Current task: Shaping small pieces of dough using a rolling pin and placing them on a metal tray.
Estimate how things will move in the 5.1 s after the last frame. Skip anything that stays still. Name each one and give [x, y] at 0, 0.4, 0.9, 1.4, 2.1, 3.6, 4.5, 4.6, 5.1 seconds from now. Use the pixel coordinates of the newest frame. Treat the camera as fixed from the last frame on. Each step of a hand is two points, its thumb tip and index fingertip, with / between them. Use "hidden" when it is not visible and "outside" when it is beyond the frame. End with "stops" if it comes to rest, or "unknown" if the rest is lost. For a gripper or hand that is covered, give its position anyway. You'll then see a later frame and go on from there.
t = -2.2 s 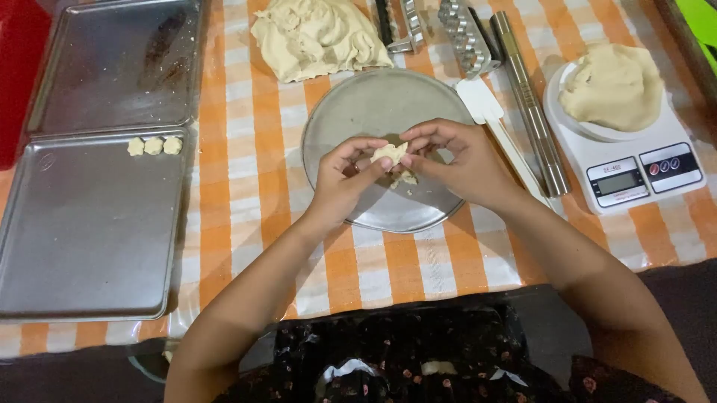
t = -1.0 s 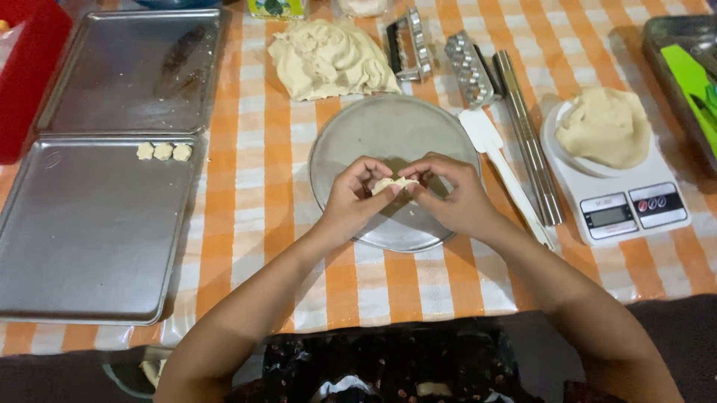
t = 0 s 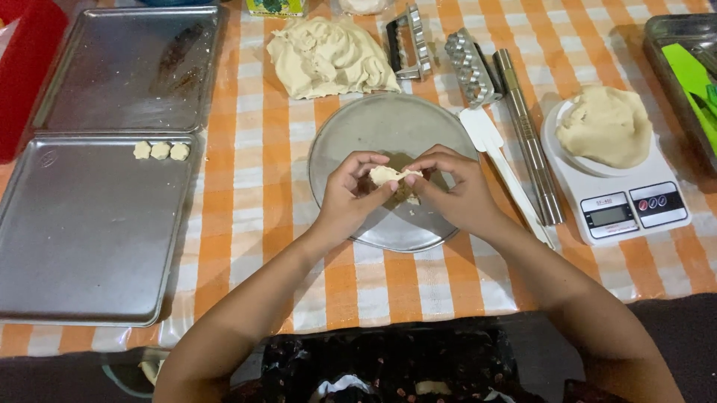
small piece of dough: [387, 175] [388, 177] [388, 179] [388, 179] [387, 179] [392, 178] [375, 155] [377, 154] [385, 161]
left hand: [394, 185]/[386, 160] [397, 187]/[389, 163] [399, 192]/[392, 167] [400, 192]/[394, 164] [398, 189]/[396, 167] [402, 188]/[401, 167] [369, 158]/[371, 147] [368, 161]/[370, 147] [385, 175]/[382, 150]

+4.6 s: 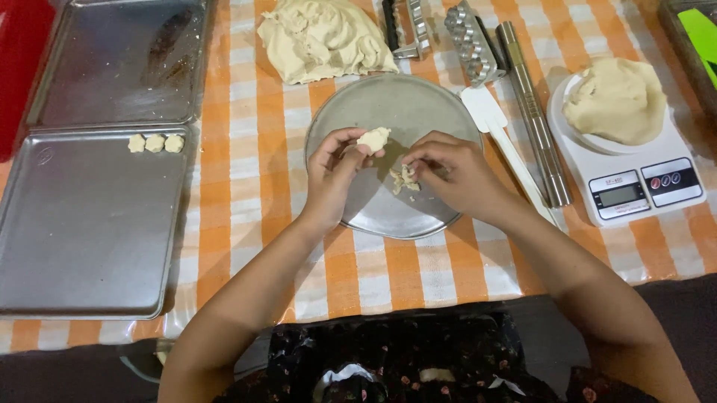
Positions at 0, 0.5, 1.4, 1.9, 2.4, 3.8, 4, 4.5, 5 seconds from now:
small piece of dough: [374, 139] [382, 147] [389, 163] [392, 163] [394, 164] [390, 156] [389, 158] [393, 171] [393, 171]
left hand: [365, 147]/[366, 132] [383, 161]/[379, 135] [395, 170]/[390, 152] [395, 168]/[381, 135] [399, 174]/[386, 139] [391, 166]/[385, 140] [391, 167]/[386, 143] [404, 182]/[403, 159] [401, 181]/[404, 155]
right hand: [412, 168]/[403, 164] [407, 170]/[405, 164] [407, 173]/[393, 154] [401, 177]/[391, 153] [402, 176]/[393, 153] [406, 164]/[401, 155] [403, 170]/[399, 153] [409, 173]/[403, 169] [406, 174]/[399, 171]

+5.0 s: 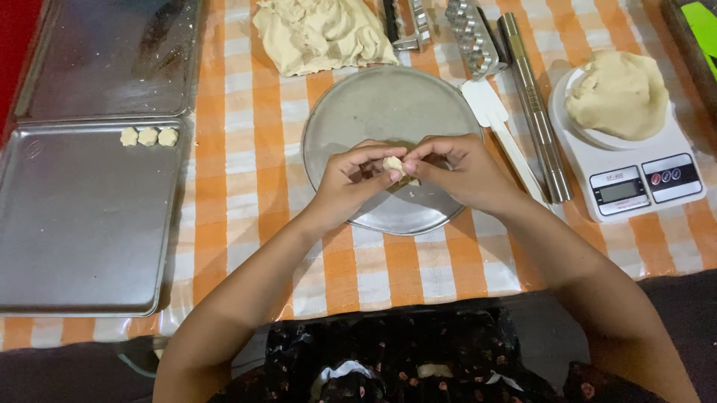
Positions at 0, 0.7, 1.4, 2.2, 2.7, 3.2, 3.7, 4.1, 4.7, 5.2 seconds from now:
left hand: [401, 176]/[404, 149] [389, 168]/[393, 148] [393, 173]/[401, 155] [392, 171]/[397, 144] [394, 174]/[396, 150] [386, 164]/[392, 144] [393, 174]/[398, 155] [389, 171]/[394, 155] [388, 165]/[387, 146] [392, 170]/[380, 157]

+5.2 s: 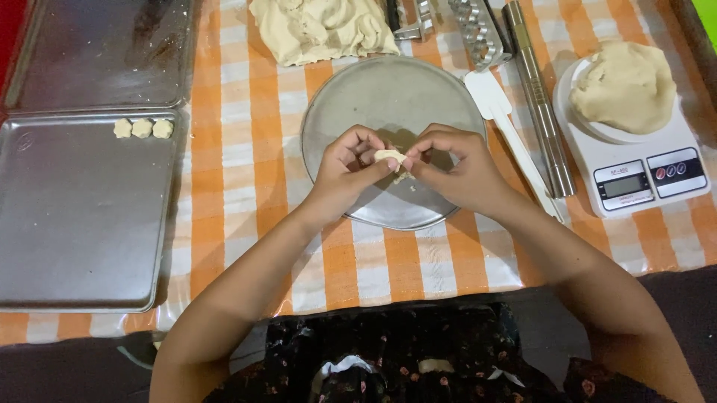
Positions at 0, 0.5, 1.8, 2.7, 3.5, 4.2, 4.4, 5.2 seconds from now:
small piece of dough: [390, 157] [389, 159] [388, 134] [404, 146] [401, 146] [401, 154] stops
left hand: [392, 163]/[381, 149] [397, 165]/[385, 142] [381, 143]/[375, 122] [395, 153]/[394, 134] [396, 155]/[391, 129] [393, 151]/[391, 136] stops
right hand: [409, 165]/[404, 164] [409, 165]/[403, 162] [411, 160]/[410, 147] [411, 150]/[401, 136] [405, 153]/[395, 131] [398, 174]/[395, 136] stops

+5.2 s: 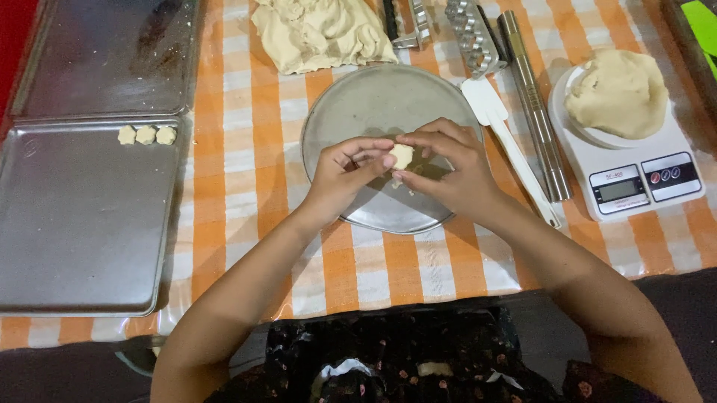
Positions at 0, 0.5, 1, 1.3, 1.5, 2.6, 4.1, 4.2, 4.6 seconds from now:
right hand: [396, 173]/[396, 141] [397, 171]/[397, 141] [400, 169]/[398, 142] [399, 171]/[402, 132] [399, 172]/[398, 138] [405, 162]/[401, 139] [412, 156]/[407, 128] stops

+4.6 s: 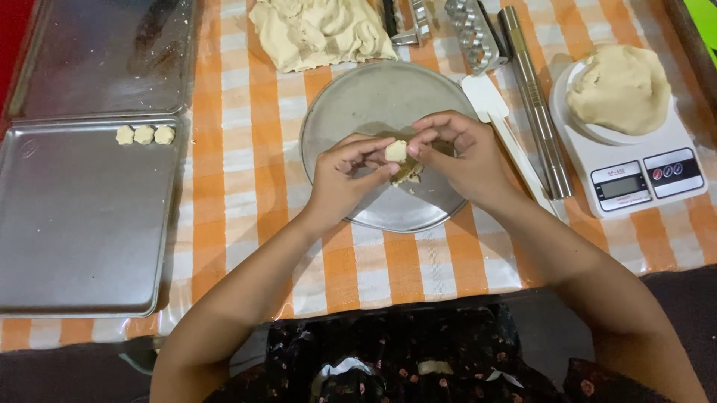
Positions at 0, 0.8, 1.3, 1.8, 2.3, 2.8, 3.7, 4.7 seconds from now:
left hand: [397, 169]/[393, 138] [398, 163]/[397, 142] [396, 164]/[393, 144] [392, 159]/[393, 141] [385, 155]/[389, 139] [388, 156]/[391, 138] [389, 156]/[395, 136] [390, 163]/[394, 148]
right hand: [411, 151]/[411, 126] [405, 159]/[408, 140] [401, 160]/[399, 144] [408, 151]/[405, 128] [408, 155]/[402, 141] [405, 161]/[402, 143] [403, 166]/[400, 141] [390, 167]/[398, 145]

